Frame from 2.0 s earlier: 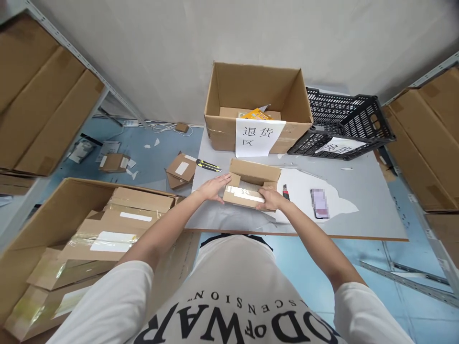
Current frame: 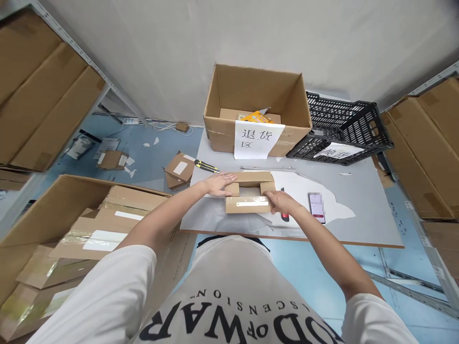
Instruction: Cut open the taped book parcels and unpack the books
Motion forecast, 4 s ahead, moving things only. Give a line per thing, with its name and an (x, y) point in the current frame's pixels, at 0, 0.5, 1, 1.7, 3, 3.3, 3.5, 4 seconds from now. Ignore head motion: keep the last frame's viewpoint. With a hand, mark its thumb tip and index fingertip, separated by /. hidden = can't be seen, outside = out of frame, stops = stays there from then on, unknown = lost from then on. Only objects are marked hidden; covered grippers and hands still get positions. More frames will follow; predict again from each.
translucent white wrapping sheet: hidden (253, 196) (253, 196) (253, 196) (253, 196) (253, 196) (253, 196) (243, 192)
left hand: (230, 197)/(237, 179) (228, 216)/(239, 184) (228, 216)/(236, 183) (227, 206)/(237, 181) (244, 219)/(230, 194) (237, 217)/(225, 190) (233, 211)/(224, 184) (234, 213)/(224, 185)
right hand: (274, 213)/(264, 198) (276, 212)/(271, 206) (277, 211)/(273, 212) (273, 227)/(264, 217) (271, 215)/(277, 188) (266, 215)/(278, 189) (263, 214)/(277, 190) (250, 205)/(246, 187)

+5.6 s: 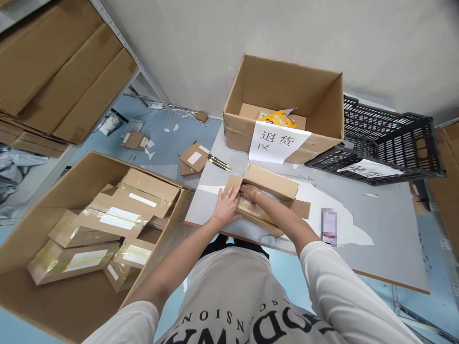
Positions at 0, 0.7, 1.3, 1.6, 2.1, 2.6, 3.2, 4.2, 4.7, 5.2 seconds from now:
small cardboard box with a narrow white label: (265, 200) (272, 207) (265, 218) (268, 236) (255, 214) stops
yellow book with a blue spine: hidden hidden (270, 193) (284, 184) (271, 185) (266, 190) (268, 204) (287, 205) (277, 203) (287, 226)
translucent white wrapping sheet: (250, 205) (261, 213) (277, 219) (294, 219) (309, 227) (297, 224) (270, 246) (184, 167) (173, 207) (173, 207)
left hand: (241, 216)/(241, 199) (247, 219)/(246, 203) (242, 222)/(245, 199) (254, 217)/(248, 186) (264, 207)/(262, 191) (252, 201)/(252, 188) (251, 206)/(254, 195) (175, 160)/(184, 165) (257, 207)/(259, 196) (267, 222)/(270, 219)
right hand: (242, 198)/(236, 198) (257, 196)/(256, 197) (288, 194)/(288, 188) (323, 188)/(325, 183) (274, 217)/(272, 206) (296, 232)/(310, 220) (283, 217)/(280, 205) (302, 218)/(299, 210) (294, 216)/(291, 206) (286, 209)/(266, 202)

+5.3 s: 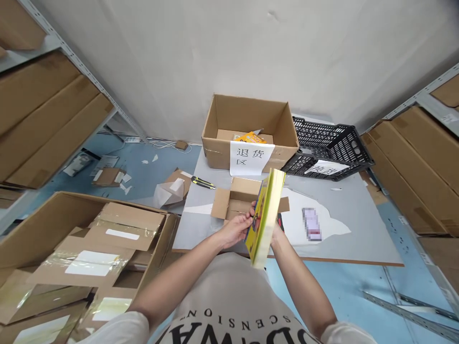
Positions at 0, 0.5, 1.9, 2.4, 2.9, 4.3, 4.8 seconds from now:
small cardboard box with a narrow white label: (240, 202) (240, 202) (240, 202) (240, 202) (240, 202) (240, 202) (193, 194)
yellow book with a blue spine: (265, 218) (255, 206) (250, 210) (264, 208) (257, 197) hidden (254, 139)
left hand: (254, 222)/(256, 223) (241, 217)/(242, 199) (253, 215)/(260, 221) (245, 224)/(248, 213) (239, 212)/(241, 203) (212, 223)/(207, 213) unknown
right hand: (260, 209)/(252, 206) (268, 208)/(268, 199) (262, 206)/(258, 208) (282, 203)/(278, 201) (274, 220)/(268, 207) (284, 147)/(286, 142) unknown

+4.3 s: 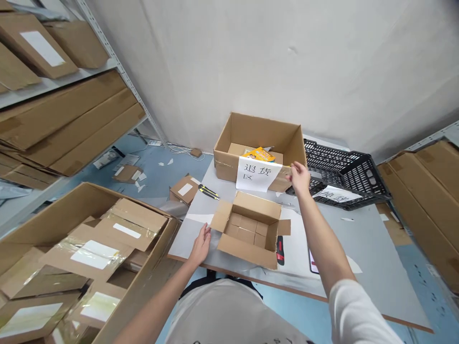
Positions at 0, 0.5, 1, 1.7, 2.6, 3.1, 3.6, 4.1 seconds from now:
small cardboard box with a narrow white label: (250, 229) (223, 200) (194, 167) hidden hidden hidden hidden hidden
taped cardboard parcel with large white labels: (90, 254) (90, 254) (90, 254) (90, 254) (82, 256) (78, 258) (53, 272) (7, 297)

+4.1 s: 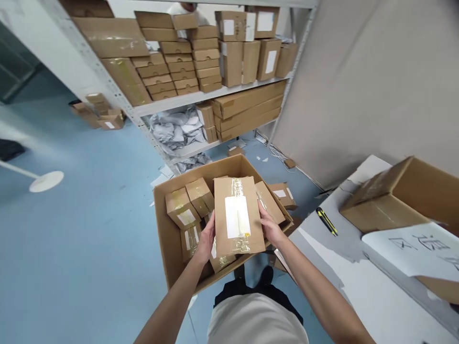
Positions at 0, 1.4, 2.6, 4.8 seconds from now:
taped cardboard parcel with large white labels: (237, 216) (430, 340) (413, 332) (396, 308)
left hand: (203, 233)/(216, 212) (410, 318)/(399, 300) (407, 263)/(399, 265) (361, 294)/(355, 284)
right hand: (260, 220)/(256, 201) outside outside unknown

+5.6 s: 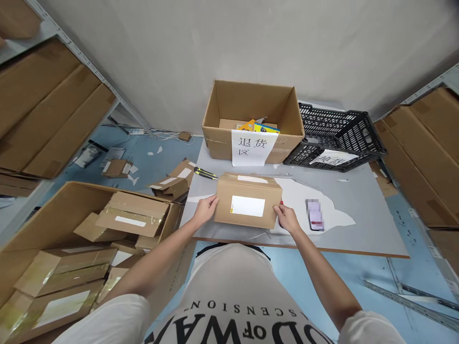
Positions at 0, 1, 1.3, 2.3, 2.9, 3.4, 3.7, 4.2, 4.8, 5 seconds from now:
left hand: (218, 200)/(222, 198) (220, 198)/(221, 194) (220, 220)/(220, 210) (225, 190)/(224, 192) (226, 191)/(224, 190) (220, 214)/(219, 204) (223, 216)/(225, 210) (224, 197)/(224, 196) (227, 194)/(226, 191) (221, 199)/(222, 194)
right hand: (275, 207)/(275, 215) (275, 201)/(272, 203) unknown

